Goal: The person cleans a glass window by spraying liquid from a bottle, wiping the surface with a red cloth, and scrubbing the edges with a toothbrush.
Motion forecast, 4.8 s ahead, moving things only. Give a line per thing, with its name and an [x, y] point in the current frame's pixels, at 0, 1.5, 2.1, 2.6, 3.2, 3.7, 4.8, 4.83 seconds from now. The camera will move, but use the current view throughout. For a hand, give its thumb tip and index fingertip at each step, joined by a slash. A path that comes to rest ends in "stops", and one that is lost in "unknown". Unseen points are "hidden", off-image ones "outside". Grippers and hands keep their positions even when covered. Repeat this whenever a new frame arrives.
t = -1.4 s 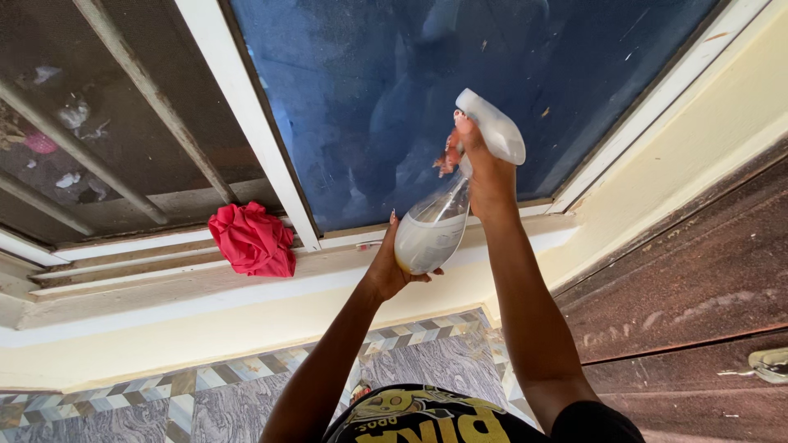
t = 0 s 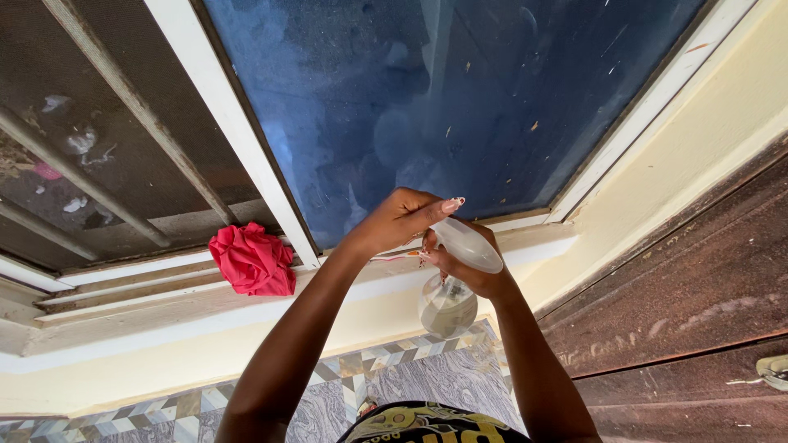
clear plastic spray bottle: [454, 281] [444, 276] [459, 270] [469, 268] [473, 251] [464, 250] [488, 265] [487, 265]
left hand: [453, 206]/[450, 230] [397, 149]/[465, 151] [398, 140]/[470, 135] [446, 167]/[451, 202] [402, 147]/[435, 185] [418, 158]/[430, 195] [483, 196]/[449, 232] [480, 191]/[448, 228]
right hand: [431, 257]/[431, 247] [422, 241]/[427, 233] [434, 232]/[437, 225] [443, 235]/[444, 237] [446, 219]/[448, 220] [440, 214]/[440, 211] [453, 244]/[497, 176] [454, 242]/[498, 176]

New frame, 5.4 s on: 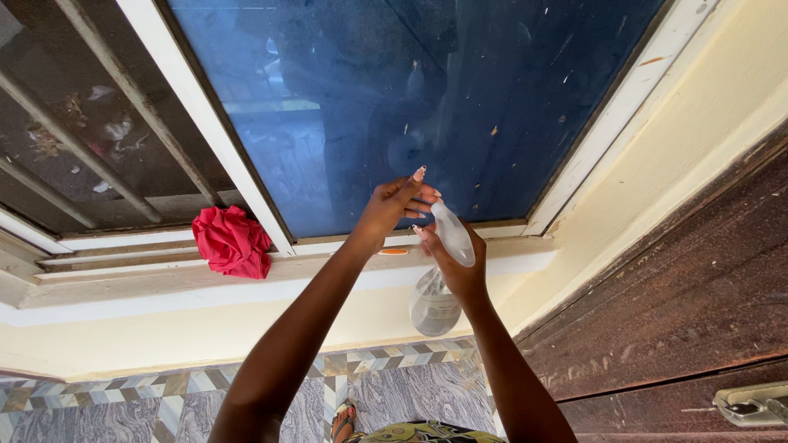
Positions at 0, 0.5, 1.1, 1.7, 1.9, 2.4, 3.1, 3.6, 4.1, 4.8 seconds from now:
clear plastic spray bottle: [441, 273] [448, 281] [470, 295] [446, 268] [439, 270] [434, 275] [397, 265] [368, 269] [362, 292] [353, 302]
left hand: [420, 172]/[434, 195] [435, 202]/[430, 209] [472, 213]/[446, 254] [392, 180]/[414, 219] [377, 182]/[405, 214] [421, 312]/[419, 256] [401, 298]/[397, 272] [380, 298]/[378, 279] [375, 319]/[377, 305] [367, 327]/[367, 302]
right hand: [426, 231]/[429, 218] [427, 259]/[426, 246] [439, 270]/[439, 258] [430, 233]/[432, 224] [421, 235]/[425, 230] [416, 243]/[421, 235] [367, 244]/[371, 241] [334, 254]/[348, 246] [324, 281]/[337, 273] [322, 290]/[337, 278]

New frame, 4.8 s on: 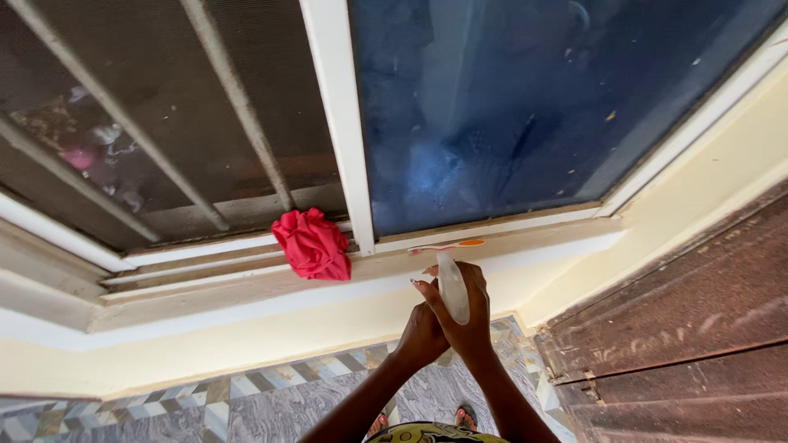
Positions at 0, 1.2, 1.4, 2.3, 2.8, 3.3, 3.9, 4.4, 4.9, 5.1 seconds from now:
clear plastic spray bottle: [451, 295] [356, 306] [352, 297] [307, 288] [297, 286] [297, 295] [418, 270] [485, 250] [506, 248] [506, 237]
red cloth: [311, 245] [326, 239] [339, 226] [343, 261] [350, 264] [347, 258] [463, 249] [538, 233] [565, 250] [567, 269]
left hand: [460, 319]/[456, 295] [373, 300]/[339, 271] [371, 290]/[340, 262] [313, 264]/[285, 246] [307, 254]/[266, 239] [312, 263]/[283, 249] [448, 248]/[423, 220] [514, 227]/[481, 198] [522, 225]/[499, 203] [523, 212]/[501, 190]
right hand: [429, 286]/[442, 273] [341, 250]/[344, 230] [365, 232]/[366, 217] [340, 237]/[341, 213] [347, 263]/[337, 245] [368, 242]/[361, 230] [496, 225]/[483, 222] [561, 200]/[539, 188] [564, 218]/[544, 214] [547, 246]/[538, 236]

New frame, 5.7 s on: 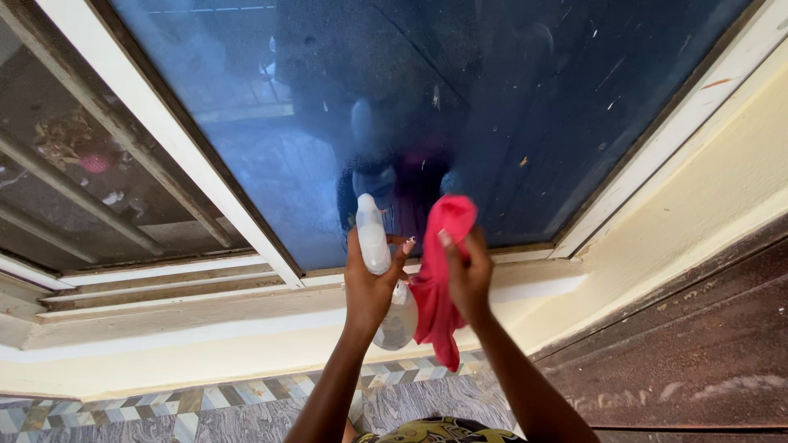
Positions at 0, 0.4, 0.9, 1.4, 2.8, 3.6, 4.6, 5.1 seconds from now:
clear plastic spray bottle: [383, 273] [370, 283] [361, 289] [360, 291] [330, 309] [317, 318] [308, 309] [318, 299]
red cloth: [441, 273] [444, 260] [419, 263] [424, 268] [411, 236] [379, 293] [350, 248] [356, 288]
left hand: [406, 246]/[380, 222] [394, 256]/[366, 229] [385, 265]/[355, 235] [382, 265]/[350, 238] [359, 286]/[330, 253] [344, 294]/[319, 271] [334, 284]/[302, 252] [338, 278]/[320, 250]
right hand: [447, 237]/[447, 222] [409, 218]/[402, 204] [409, 212]/[400, 200] [384, 226]/[372, 213] [422, 179]/[427, 161] [340, 242]/[334, 225] [333, 218]/[332, 203] [373, 251]/[370, 246]

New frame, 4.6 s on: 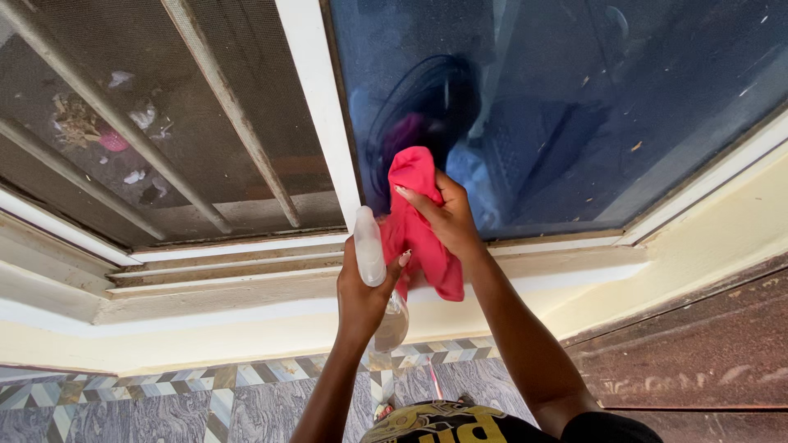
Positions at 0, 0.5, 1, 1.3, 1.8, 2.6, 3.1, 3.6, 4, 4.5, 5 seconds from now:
clear plastic spray bottle: [380, 281] [388, 272] [397, 274] [378, 278] [402, 287] [395, 347] [368, 356] [373, 368] [370, 369] [369, 359] [370, 352]
red cloth: [421, 221] [423, 263] [483, 249] [590, 197] [537, 192] [459, 224] [420, 308] [351, 359] [380, 347] [370, 341] [375, 333]
orange and white toothbrush: [436, 383] [436, 383] [436, 383] [436, 383] [436, 383] [436, 383] [436, 383] [436, 383] [436, 383] [436, 383] [416, 371]
left hand: [407, 257]/[374, 224] [409, 251]/[389, 223] [420, 252]/[396, 227] [402, 252]/[372, 229] [423, 260]/[394, 238] [410, 313]/[378, 296] [390, 340]/[374, 324] [381, 359]/[376, 350] [375, 360]/[366, 353] [375, 352]/[362, 341] [376, 345]/[364, 336]
right hand: [404, 190]/[404, 175] [440, 226]/[434, 222] [533, 203]/[546, 197] [608, 151]/[624, 152] [559, 122]/[578, 109] [420, 177]/[410, 152] [380, 303]/[375, 287] [381, 344]/[375, 331] [408, 342]/[403, 343] [413, 382]/[416, 384] [408, 371]/[423, 370]

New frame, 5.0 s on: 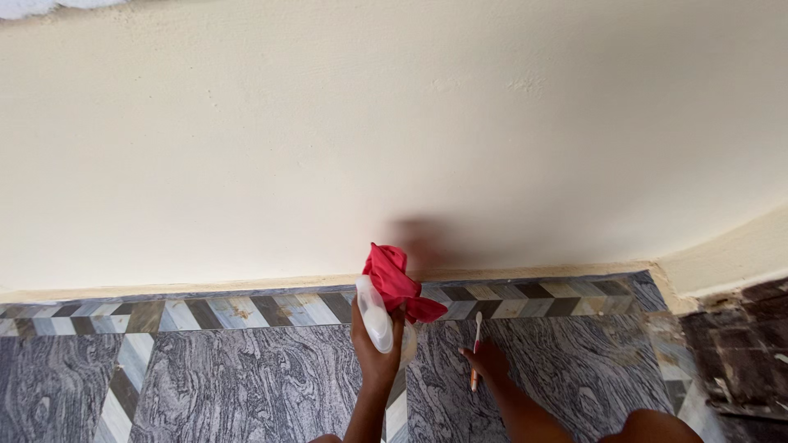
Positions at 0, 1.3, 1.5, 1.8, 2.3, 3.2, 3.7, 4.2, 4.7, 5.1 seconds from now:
right hand: [457, 347]/[483, 345] [767, 329]/[718, 276] unknown

